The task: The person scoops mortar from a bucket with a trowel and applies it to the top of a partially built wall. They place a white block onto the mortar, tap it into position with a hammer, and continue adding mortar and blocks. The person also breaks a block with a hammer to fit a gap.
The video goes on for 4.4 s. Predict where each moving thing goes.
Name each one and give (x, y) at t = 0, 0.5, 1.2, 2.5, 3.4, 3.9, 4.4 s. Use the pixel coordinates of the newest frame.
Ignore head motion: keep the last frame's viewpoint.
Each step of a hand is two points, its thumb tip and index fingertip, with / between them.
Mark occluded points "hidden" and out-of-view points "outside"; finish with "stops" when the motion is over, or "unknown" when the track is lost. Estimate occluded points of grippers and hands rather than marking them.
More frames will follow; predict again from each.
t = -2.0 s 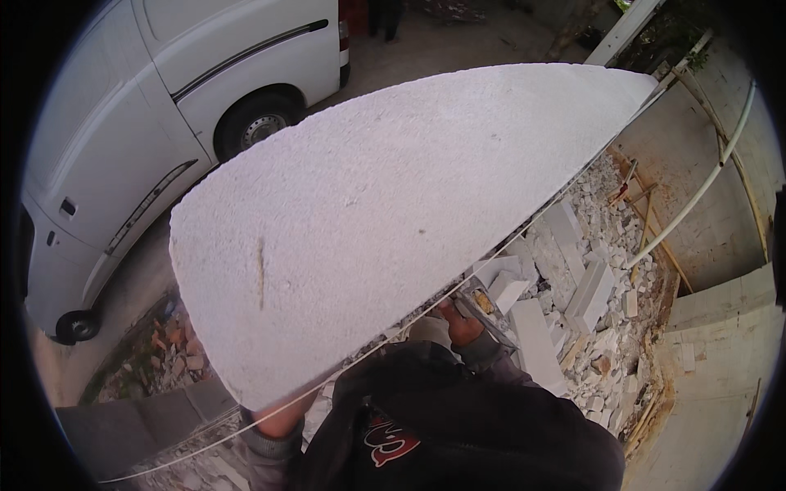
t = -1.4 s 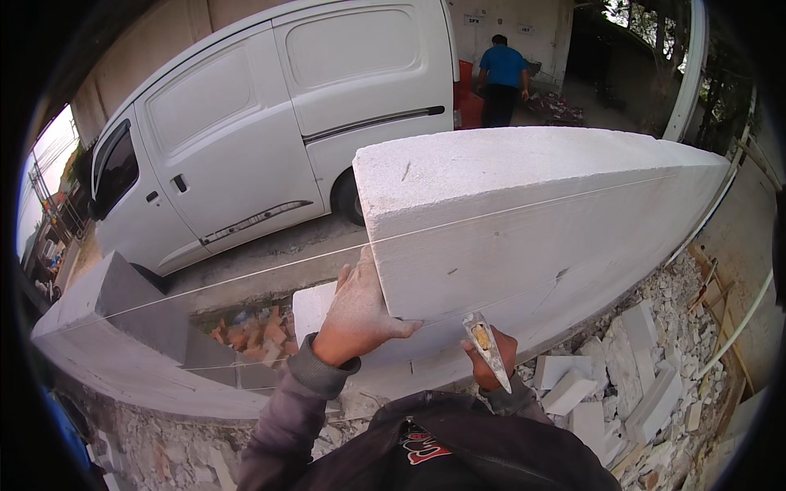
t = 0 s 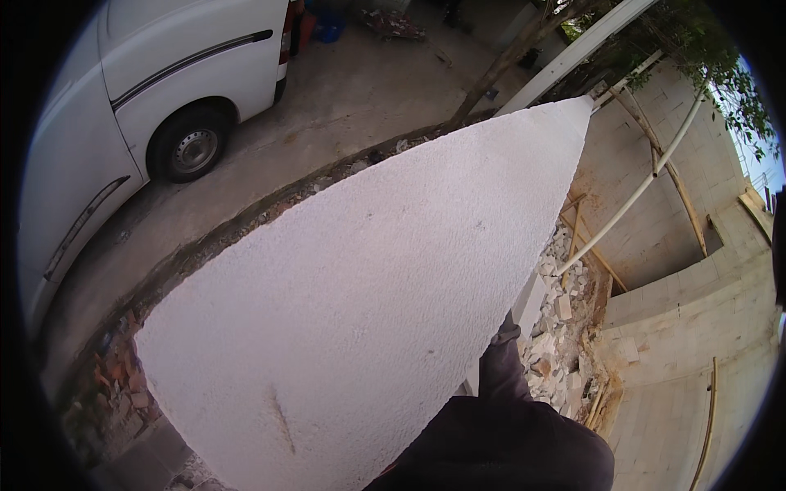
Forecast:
large white concrete block: (362, 307) (359, 227) (327, 229) (313, 253) (422, 182) (440, 169) (464, 177)
wooden-handled hatchet hammer: (499, 251) (510, 229) (509, 229) hidden (587, 189) (572, 114) (575, 108)
left hand: (308, 430)/(266, 395) (310, 404)/(209, 327) (308, 389)/(261, 342) (343, 424)/(176, 353) (518, 259)/(528, 218) (486, 220)/(515, 181) (495, 198)/(516, 167)
right hand: (501, 247)/(494, 246) (494, 234)/(487, 237) (492, 236)/(488, 229) (454, 210)/(448, 208) (578, 199)/(565, 188) (586, 127)/(583, 105) (584, 124)/(583, 106)

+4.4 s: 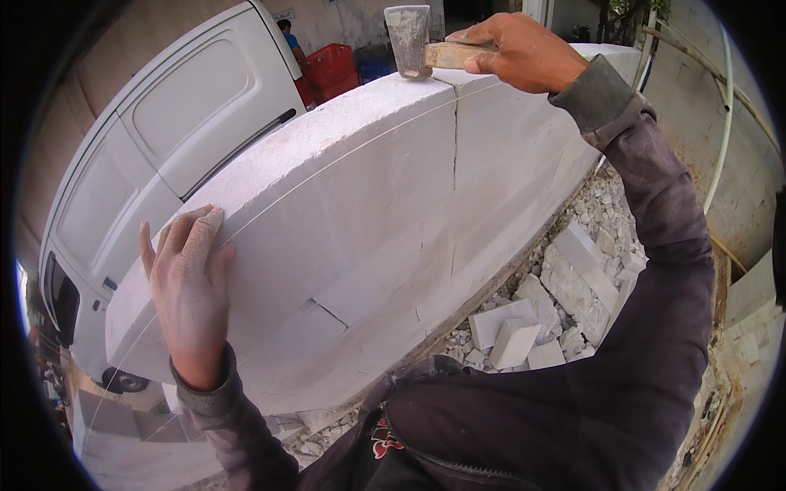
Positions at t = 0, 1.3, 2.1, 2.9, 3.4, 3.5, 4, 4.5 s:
large white concrete block: (313, 215) (289, 244) (215, 298) (194, 323) stops
wooden-handled hatchet hammer: (440, 54) (484, 180) (437, 41) (350, 48) (106, 243) (109, 271) (146, 276) (102, 217)
left hand: (217, 247)/(217, 216) (272, 228)/(241, 186) (264, 212)/(247, 175) (268, 202)/(264, 177) (205, 368)/(187, 364) (210, 362)/(195, 356) (215, 362)/(191, 355) (215, 364)/(195, 359)
right hand: (467, 62)/(458, 41) (460, 215)/(480, 192) (430, 51)/(427, 32) (298, 92)/(284, 69) (77, 311)/(73, 298) (83, 330)/(81, 324) (104, 337)/(106, 335) (78, 298)/(75, 281)

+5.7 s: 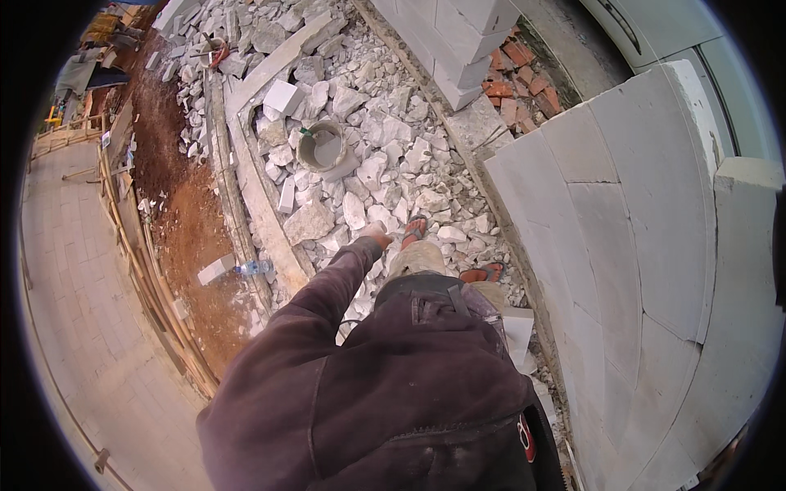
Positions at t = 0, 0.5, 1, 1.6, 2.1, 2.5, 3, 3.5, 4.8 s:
mortar bucket: (323, 147) (323, 147) (323, 147) (323, 147) (324, 147) (331, 137) (363, 106) (375, 88) (417, 95)
green-handled trowel: (308, 134) (308, 134) (308, 134) (308, 134) (308, 134) (308, 134) (409, 147) (419, 152) (729, 139)
left hand: (391, 240)/(381, 233) (358, 270)/(351, 268) (347, 250)/(343, 253) (329, 220)/(326, 223) (311, 172)/(314, 176) (329, 170)/(330, 167) (351, 153)/(352, 149) (352, 128)/(358, 115) (368, 119)/(379, 106)

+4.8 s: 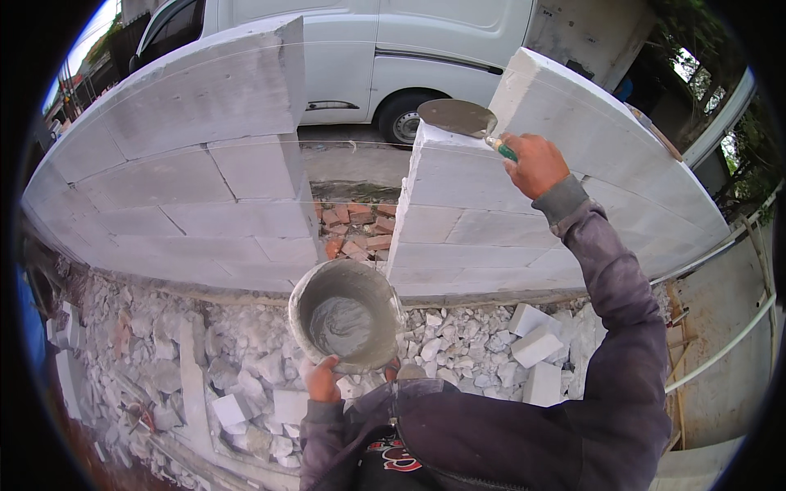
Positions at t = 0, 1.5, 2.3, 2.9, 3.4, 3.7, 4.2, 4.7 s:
mortar bucket: (345, 315) (392, 282) (404, 294) (420, 279) (409, 289) (401, 295) (401, 301) (400, 303)
green-handled trowel: (476, 128) (434, 267) (505, 209) (442, 265) (510, 139) (520, 125) (522, 93) (568, 50)
left hand: (333, 358)/(326, 345) (371, 319)/(369, 302) (385, 329)/(382, 314) (402, 323)/(398, 306) (399, 326)/(393, 310) (393, 331)/(386, 317) (395, 334)/(391, 323) (391, 336)/(387, 324)
right hand: (510, 160)/(507, 139) (462, 302)/(465, 301) (537, 227)/(528, 236) (475, 289)/(479, 281) (548, 155)/(534, 166) (564, 143)/(552, 156) (564, 97)/(554, 113) (601, 73)/(582, 81)

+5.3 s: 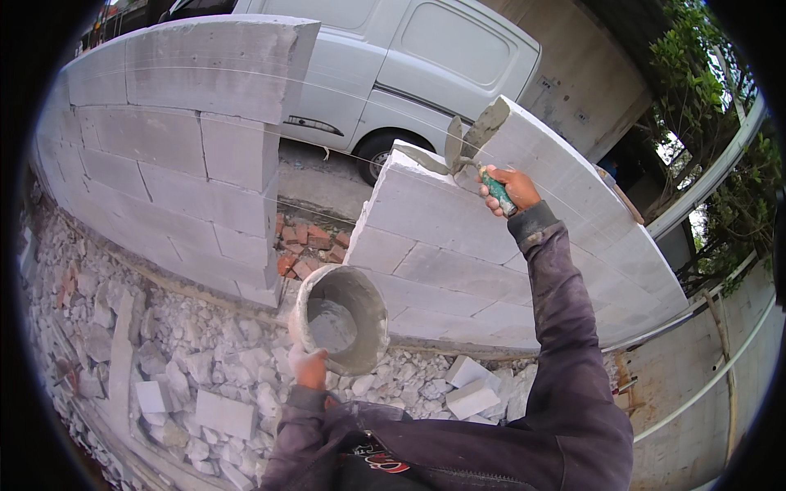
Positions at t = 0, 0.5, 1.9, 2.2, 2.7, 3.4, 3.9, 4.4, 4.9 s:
mortar bucket: (339, 319) (344, 319) (230, 377) (240, 381) stops
green-handled trowel: (462, 161) (479, 193) (234, 374) (234, 374) (234, 374) (234, 374) (234, 374) hidden hidden
small white concrete block: (154, 396) (154, 396) (154, 396) (154, 396) (154, 396) (154, 396) (157, 390) (254, 346) (406, 252)
left hand: (323, 352)/(319, 340) (327, 352)/(323, 334) (243, 397)/(242, 396) (243, 399)/(244, 404) (239, 470)/(239, 469) (165, 421)/(175, 424) (155, 393)/(163, 398) (223, 372)/(232, 357) (378, 293)/(359, 243)
right hand: (490, 164)/(481, 178) (526, 208)/(509, 219) (388, 439)/(390, 438) (373, 422)/(377, 421) (342, 397)/(348, 397) (288, 412)/(291, 414) (288, 411)/(291, 414) (294, 352)/(289, 356) (455, 273)/(427, 256)

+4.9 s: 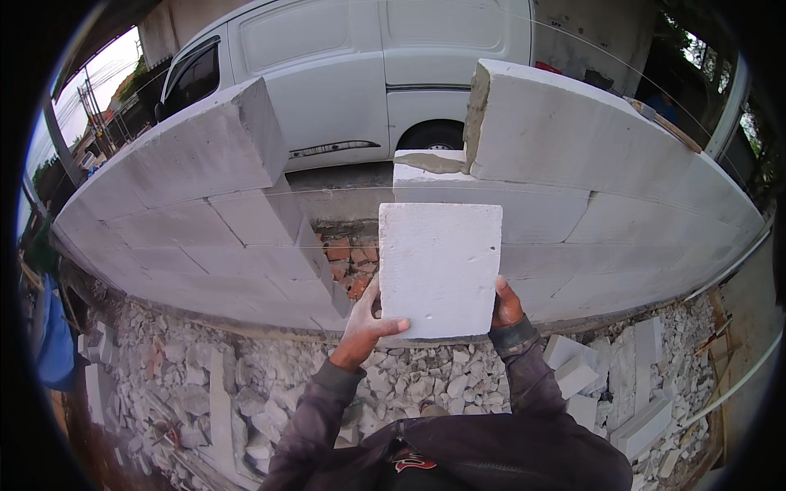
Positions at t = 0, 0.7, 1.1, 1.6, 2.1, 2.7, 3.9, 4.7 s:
small white concrete block: (438, 270) (438, 239) (444, 239) (442, 239) (460, 290) (434, 245) (469, 296) (436, 337)
left hand: (411, 325)/(391, 271) (411, 296)/(394, 243) (412, 295)/(394, 241) (414, 293)/(398, 245) (432, 335)/(398, 287) (409, 267)/(392, 227) (430, 319)/(421, 260) (438, 365)/(422, 303)
right hand: (500, 277)/(472, 260) (489, 261)/(468, 231) (491, 263)/(473, 235) (492, 262)/(471, 232) (507, 305)/(486, 287) (484, 261)/(473, 217) (547, 297)/(524, 270) (690, 158)/(687, 127)

